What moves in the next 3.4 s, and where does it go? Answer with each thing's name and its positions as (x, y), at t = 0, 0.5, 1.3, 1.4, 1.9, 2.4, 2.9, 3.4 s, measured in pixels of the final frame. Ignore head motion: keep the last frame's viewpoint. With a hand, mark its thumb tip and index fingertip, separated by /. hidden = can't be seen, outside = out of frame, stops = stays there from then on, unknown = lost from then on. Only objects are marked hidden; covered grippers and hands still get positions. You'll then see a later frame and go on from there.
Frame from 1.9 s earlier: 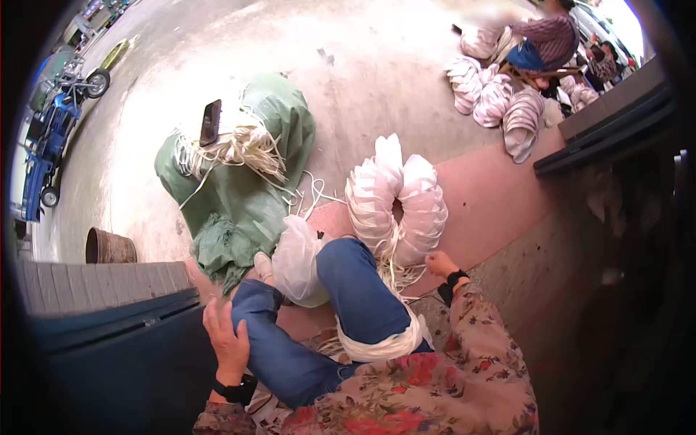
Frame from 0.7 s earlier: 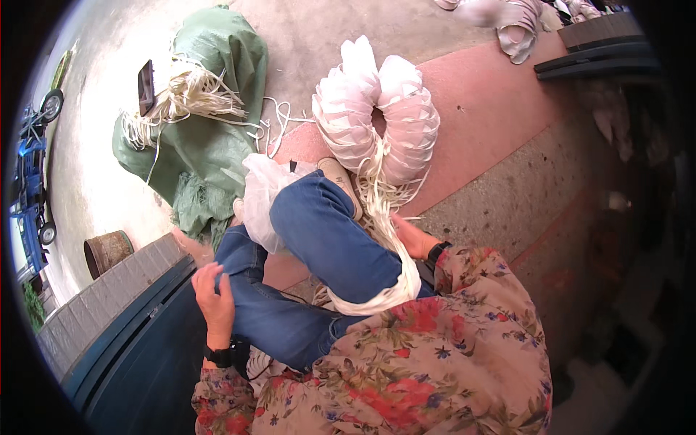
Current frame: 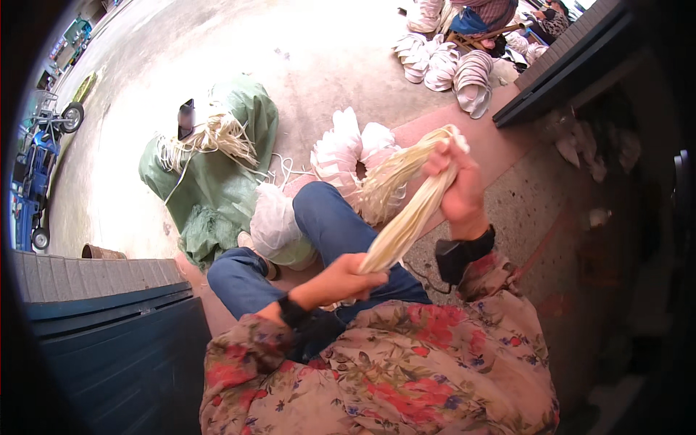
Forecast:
bundle of cream shoelaces: (413, 212) (427, 199) (454, 227) (448, 226) (384, 236) (363, 259) (384, 292) (366, 287)
left hand: (386, 286)/(389, 276) (282, 257)/(283, 247) (350, 253)/(358, 242) (354, 255)/(370, 241) (367, 247)/(374, 223) (247, 249)/(245, 239) (211, 272)/(211, 269) (211, 265)/(212, 261)
right hand: (453, 140)/(450, 147) (532, 162)/(532, 160) (533, 228)/(530, 228) (524, 228)/(520, 227) (440, 220)/(444, 209) (396, 263)/(382, 254) (401, 266)/(388, 251) (357, 239)/(351, 233)

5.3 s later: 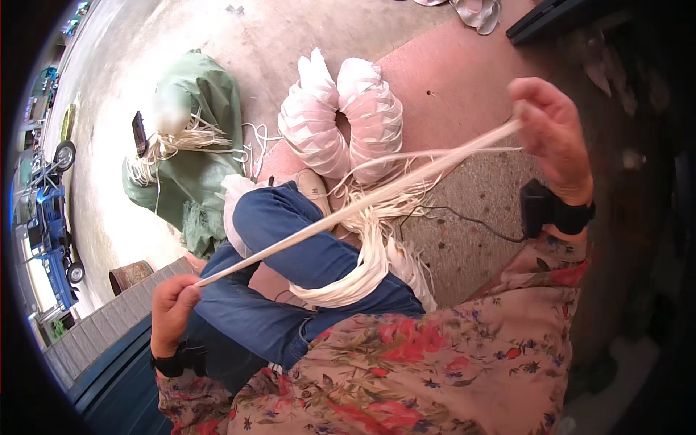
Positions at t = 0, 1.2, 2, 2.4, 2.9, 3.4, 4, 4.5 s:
bundle of cream shoelaces: (368, 274) (368, 274) (385, 245) (374, 241) (442, 226) (413, 251) (383, 307) (403, 214)
loose cream shoelace: (359, 204) (336, 257) (344, 251) hidden hidden hidden hidden hidden
left hand: (198, 290)/(205, 290) (292, 275)/(288, 263) (320, 284)/(302, 255) (294, 301)/(300, 295) (251, 304)/(257, 293) (290, 308)/(296, 300) (303, 302)/(307, 295) (297, 306)/(307, 295)
right hand: (521, 106)/(507, 91) (404, 253)/(376, 226) (387, 250)/(368, 229) (416, 230)/(416, 220) (612, 179)/(621, 169) (524, 209)/(524, 205) (363, 192)/(358, 189) (351, 198)/(361, 200)

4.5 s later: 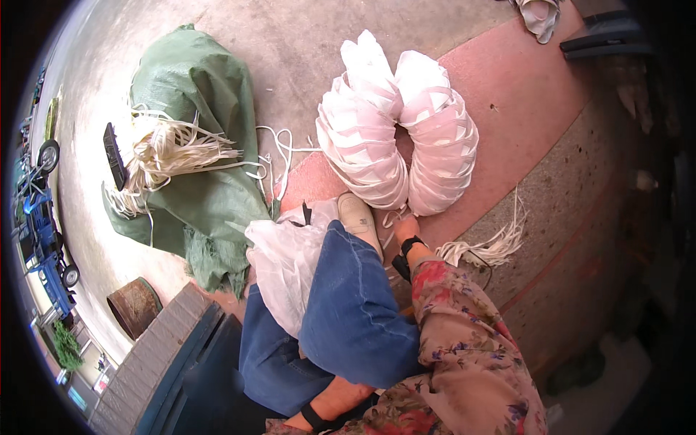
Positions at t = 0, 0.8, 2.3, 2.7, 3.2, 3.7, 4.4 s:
bundle of cream shoelaces: (462, 252) (460, 342) outside outside outside (422, 430) (435, 400)
loose cream shoelace: (391, 221) (518, 223) hidden outside (519, 350) (418, 416) hidden
left hand: (373, 384)/(383, 371) (364, 383)/(377, 371) outside/(325, 433) (362, 378)/(363, 366) (405, 334)/(406, 330) (394, 336)/(392, 330) (381, 324)/(379, 317)
right hand: (394, 220)/(403, 219) (548, 199)/(545, 191) outside unknown

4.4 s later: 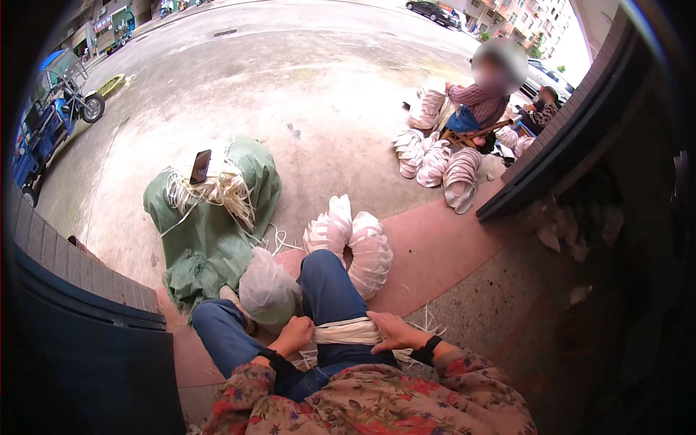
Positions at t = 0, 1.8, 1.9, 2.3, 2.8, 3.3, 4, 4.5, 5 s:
curved stack of pale pink shoe uppers: (349, 241) (343, 241) (342, 240) (337, 238) (342, 213) (258, 169) (249, 291) (258, 280) (260, 300)
left hand: (312, 329)/(311, 328) (200, 314)/(199, 312) (200, 313)/(199, 311) (198, 306)/(197, 305) (196, 310)/(195, 308) (171, 282)/(150, 263) (230, 341)/(212, 322) (243, 351)/(233, 338) (252, 342)/(251, 335)
right hand: (374, 348)/(370, 315) (347, 229)/(361, 222) (346, 227)/(362, 222) (335, 237)/(347, 240) (343, 207)/(352, 208) (279, 127)/(291, 114) (226, 308)/(225, 296) (231, 333)/(229, 323) (248, 366)/(241, 361)

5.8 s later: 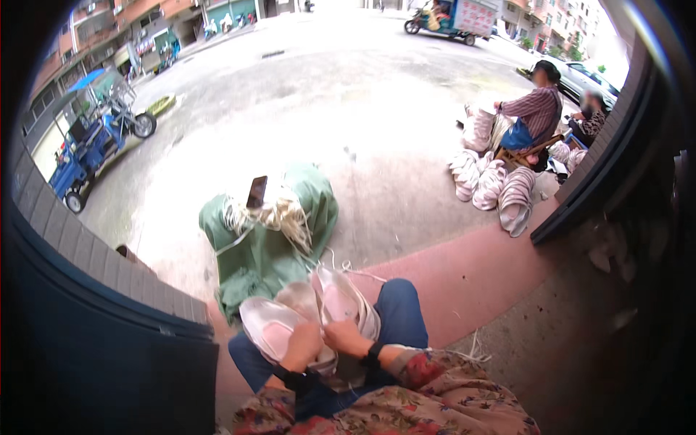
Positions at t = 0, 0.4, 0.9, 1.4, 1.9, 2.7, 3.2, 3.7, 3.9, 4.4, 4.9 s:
left hand: (319, 335)/(317, 333) (326, 329)/(323, 332) (330, 336)/(331, 331) (333, 334)/(334, 330) (334, 329)/(334, 325) (310, 318)/(312, 311) (293, 321)/(298, 313) (285, 316)/(288, 310) (313, 320)/(314, 311) (307, 305)/(315, 308) (310, 306)/(311, 296)
right hand: (323, 338)/(333, 336) (329, 335)/(336, 339) (330, 336)/(334, 344) (334, 335)/(335, 345) (345, 334)/(342, 344) (359, 320)/(357, 335) (355, 318)/(357, 332) (459, 261)/(456, 286) (418, 267)/(415, 291) (343, 330)/(337, 325) (342, 323)/(343, 330)

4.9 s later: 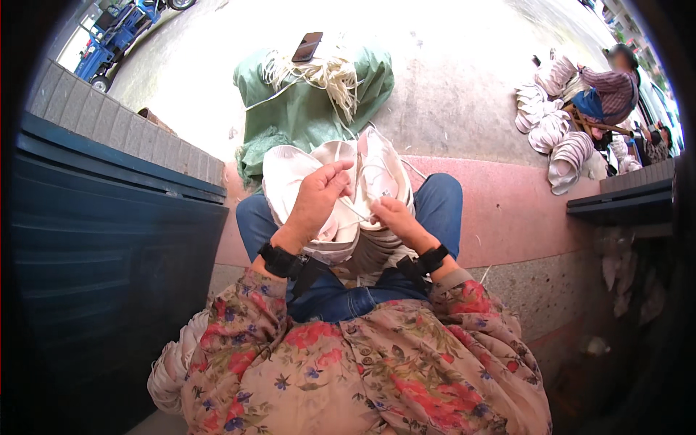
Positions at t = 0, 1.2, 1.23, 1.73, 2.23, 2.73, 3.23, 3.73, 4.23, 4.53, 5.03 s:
left hand: (345, 175)/(348, 165) (349, 229)/(357, 230) (351, 231)/(360, 231) (327, 215)/(330, 217) (339, 230)/(344, 236) (338, 226)/(342, 233) (357, 219)/(362, 229) (343, 203)/(346, 204) (333, 190)/(345, 190) (343, 184)/(353, 181) (329, 197)/(325, 196)
right hand: (373, 207)/(370, 215) (388, 225)/(383, 222) (393, 225)/(387, 222) (406, 226)/(393, 228) (361, 242)/(356, 248) (358, 228)/(355, 236) (359, 226)/(357, 230) (354, 220)/(349, 209) (353, 198)/(348, 209) (339, 220)/(343, 223) (360, 200)/(362, 217)

